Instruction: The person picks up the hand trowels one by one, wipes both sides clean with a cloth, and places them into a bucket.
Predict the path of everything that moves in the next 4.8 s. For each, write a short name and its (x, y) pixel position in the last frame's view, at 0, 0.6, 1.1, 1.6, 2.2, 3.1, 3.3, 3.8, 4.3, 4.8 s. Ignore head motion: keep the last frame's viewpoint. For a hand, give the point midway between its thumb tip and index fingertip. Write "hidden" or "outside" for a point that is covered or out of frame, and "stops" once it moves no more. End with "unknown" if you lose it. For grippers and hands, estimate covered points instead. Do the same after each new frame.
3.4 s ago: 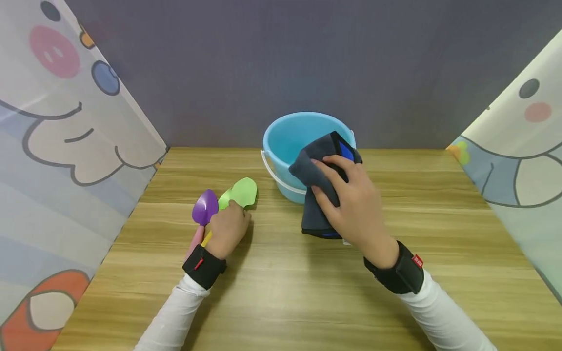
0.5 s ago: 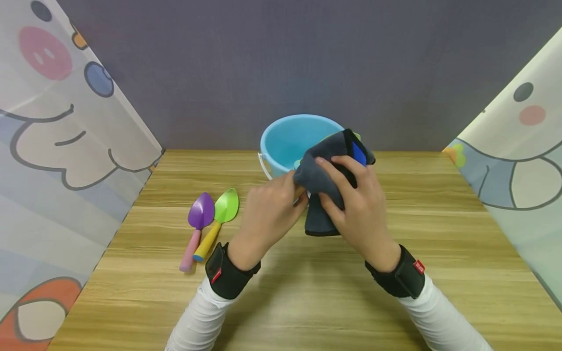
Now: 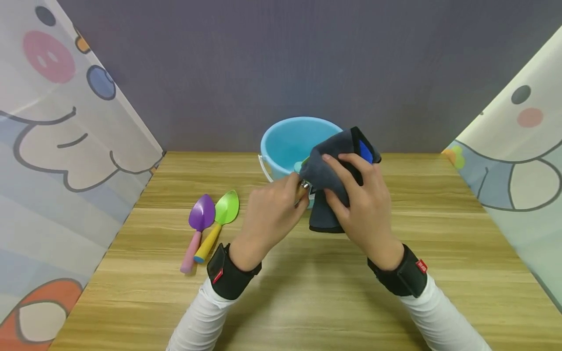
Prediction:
dark gray cloth with blue patch: (336, 174) (347, 167) (357, 162) (363, 160) (371, 156) (346, 166) (335, 172) (326, 178) (326, 178) (330, 176)
pale green trowel with wooden handle: (306, 182) (310, 179) (311, 177) (310, 175) (309, 173) (299, 161) (300, 160) (306, 147) (329, 135) (297, 196)
left hand: (298, 192) (296, 193) (295, 191) (295, 186) (293, 187) (295, 179) (297, 182) (301, 186) (302, 193) (301, 195)
right hand: (327, 171) (338, 163) (349, 156) (354, 152) (363, 147) (339, 166) (327, 176) (316, 183) (316, 181) (321, 179)

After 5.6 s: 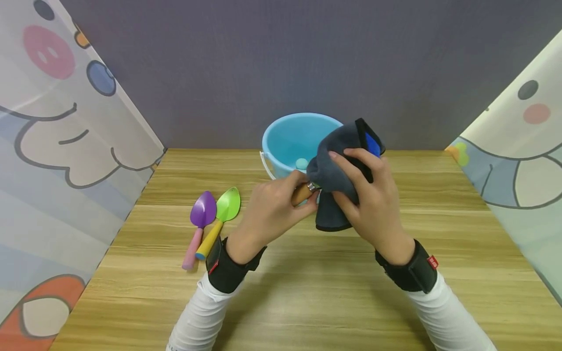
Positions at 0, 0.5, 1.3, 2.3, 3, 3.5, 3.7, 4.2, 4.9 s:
dark gray cloth with blue patch: (342, 170) (348, 165) (365, 154) (375, 152) (390, 146) (376, 158) (363, 165) (332, 178) (336, 181)
pale green trowel with wooden handle: (311, 188) (317, 183) (321, 177) (320, 174) (311, 157) (310, 160) (308, 159) (307, 149) (311, 153)
left hand: (311, 191) (313, 192) (313, 191) (308, 186) (300, 173) (295, 169) (292, 168) (294, 172) (296, 177)
right hand: (334, 169) (342, 163) (360, 150) (371, 140) (386, 135) (373, 153) (356, 164) (321, 178) (325, 175)

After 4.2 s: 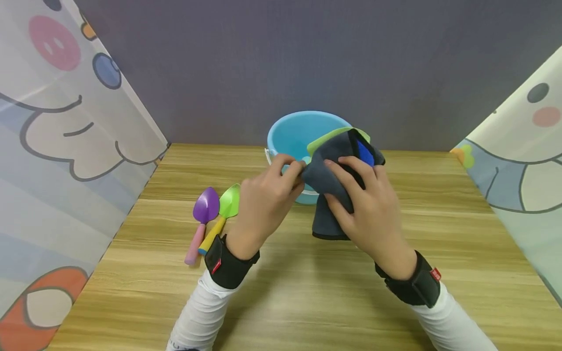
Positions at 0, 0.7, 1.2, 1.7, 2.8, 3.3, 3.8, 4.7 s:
dark gray cloth with blue patch: (340, 177) (344, 180) (343, 180) (351, 176) (375, 162) stops
pale green trowel with wooden handle: (314, 147) (318, 151) (318, 153) (321, 154) (323, 161) (319, 158) (295, 142) (300, 162)
left hand: (301, 170) (303, 176) (305, 174) (311, 172) (304, 169) (304, 161) (290, 153) (304, 151)
right hand: (328, 177) (332, 174) (333, 172) (342, 166) (368, 149) stops

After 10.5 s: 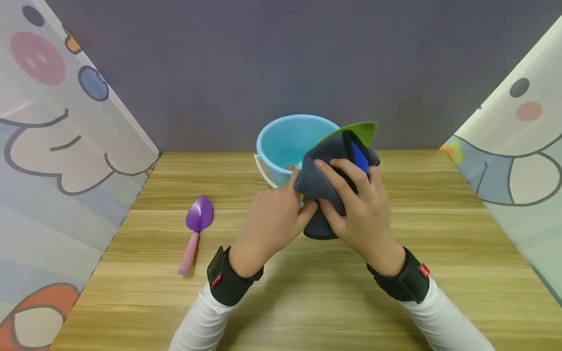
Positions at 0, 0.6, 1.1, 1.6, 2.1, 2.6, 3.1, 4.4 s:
dark gray cloth with blue patch: (333, 177) (335, 176) (340, 172) (345, 170) (350, 167) (354, 166) (364, 161) (375, 157)
green trowel with yellow handle: (332, 137) (315, 184) (312, 185) (314, 182) (318, 178) (318, 176) (320, 174) (305, 164)
left hand: (306, 188) (309, 192) (308, 195) (308, 197) (307, 198) (307, 197) (306, 197) (292, 184)
right hand: (318, 178) (321, 174) (328, 169) (335, 165) (340, 161) (345, 160) (357, 151) (370, 141)

